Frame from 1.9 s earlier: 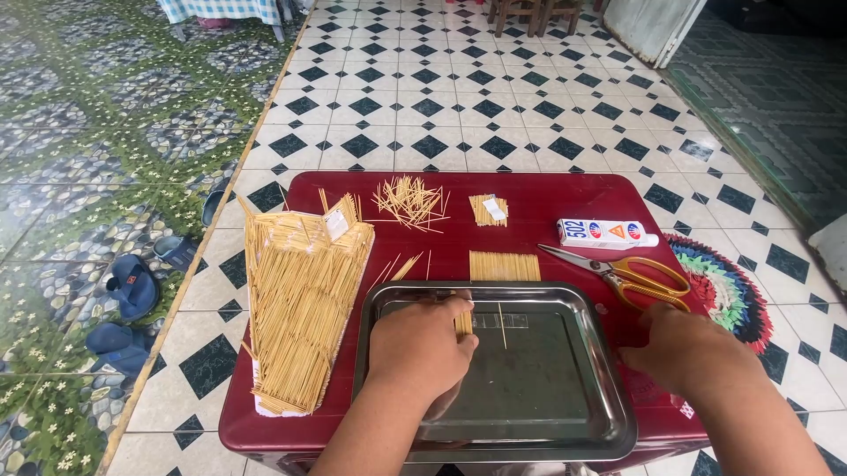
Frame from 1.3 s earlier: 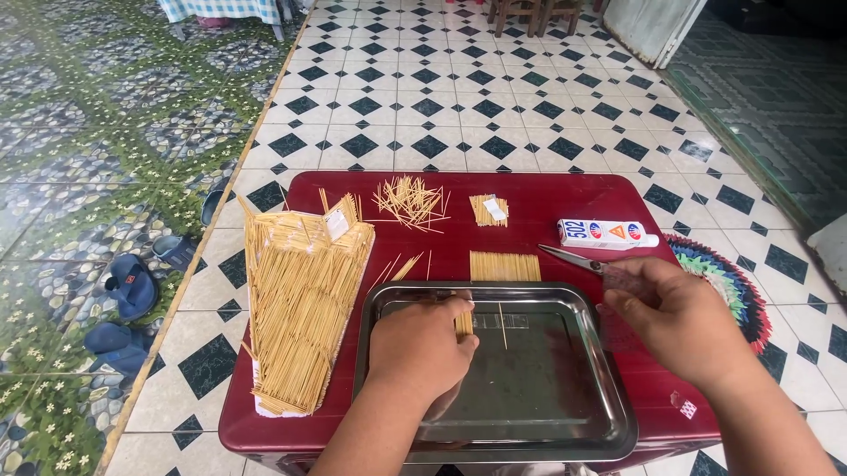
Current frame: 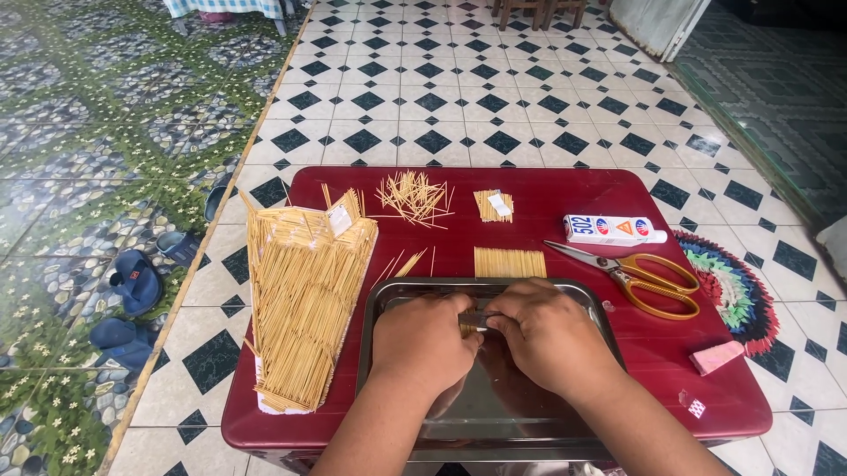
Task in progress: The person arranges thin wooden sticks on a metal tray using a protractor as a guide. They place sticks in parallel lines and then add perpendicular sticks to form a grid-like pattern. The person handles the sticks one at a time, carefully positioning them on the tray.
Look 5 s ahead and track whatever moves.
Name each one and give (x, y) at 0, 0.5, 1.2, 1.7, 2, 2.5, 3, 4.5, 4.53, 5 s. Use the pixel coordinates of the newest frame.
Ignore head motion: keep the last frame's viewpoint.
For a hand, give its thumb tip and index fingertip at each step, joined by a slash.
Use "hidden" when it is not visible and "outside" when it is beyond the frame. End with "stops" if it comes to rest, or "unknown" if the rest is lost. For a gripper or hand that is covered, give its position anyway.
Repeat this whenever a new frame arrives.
clear plastic protractor: (478, 320) (477, 319) (479, 316) (478, 315) (477, 317) (476, 316) (475, 317) (472, 314) (472, 313) (552, 301)
right hand: (494, 317)/(490, 317) (504, 319)/(490, 316) (502, 319)/(488, 313) (503, 321)/(489, 312) (506, 324)/(488, 316) (508, 327)/(490, 319) (508, 327)/(492, 322) (507, 310)/(498, 328) (505, 317)/(500, 325) (564, 310)/(568, 306)

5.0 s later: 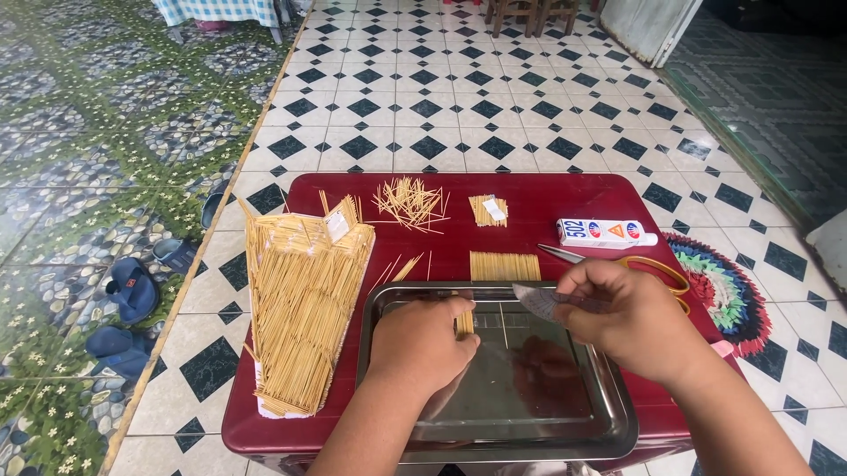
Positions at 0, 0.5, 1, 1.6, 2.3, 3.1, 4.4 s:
clear plastic protractor: (545, 303) (518, 308) (472, 312) (469, 311) (469, 308) (466, 308) (536, 278)
left hand: (476, 336)/(470, 308) (453, 311)/(459, 287) (445, 313)/(444, 312) (465, 311)/(461, 309) (466, 310)/(456, 318) (448, 316)/(457, 321) (455, 299)/(445, 277)
right hand: (557, 312)/(561, 308) (535, 317)/(536, 310) (497, 313)/(497, 307) (489, 310)/(493, 307) (481, 316)/(475, 297) (487, 312)/(482, 312) (575, 282)/(569, 285)

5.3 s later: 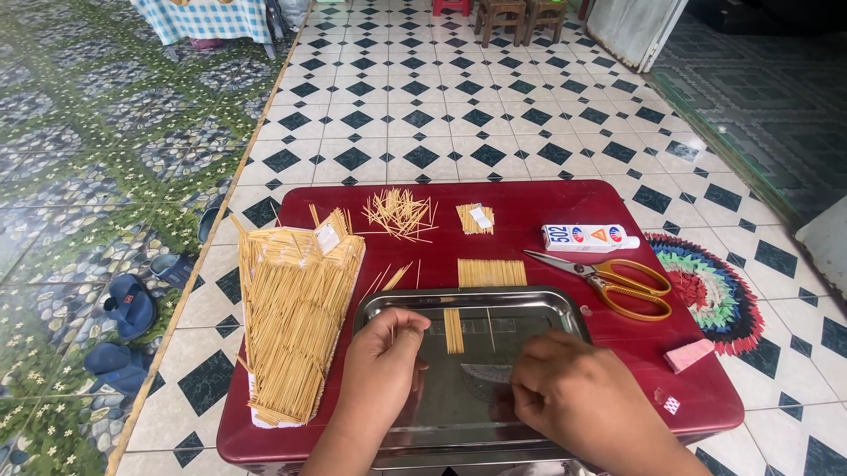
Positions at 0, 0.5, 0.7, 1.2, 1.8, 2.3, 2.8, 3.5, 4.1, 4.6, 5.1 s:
right hand: (528, 382)/(532, 395) (507, 403)/(517, 408) stops

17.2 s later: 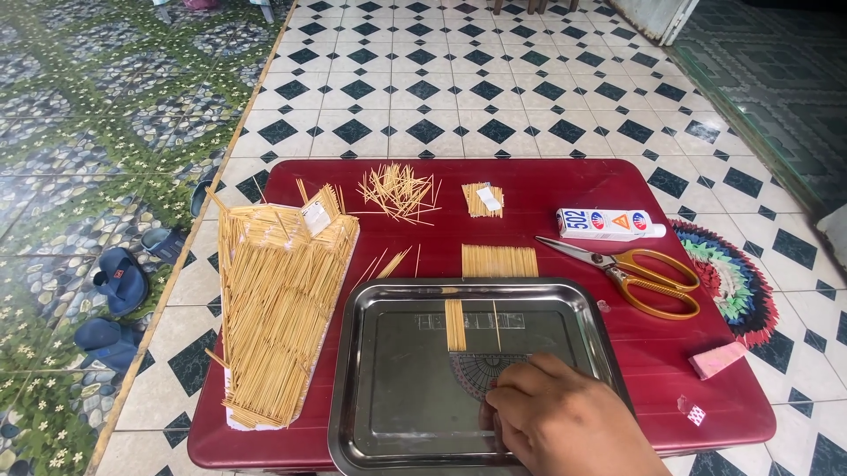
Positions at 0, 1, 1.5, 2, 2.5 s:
single thin wooden stick: hidden hidden (546, 390) (530, 381) (531, 353)
right hand: (502, 414)/(499, 406) (497, 424)/(488, 407) (556, 392)/(540, 394) (531, 408)/(524, 409) (536, 377)/(532, 373)

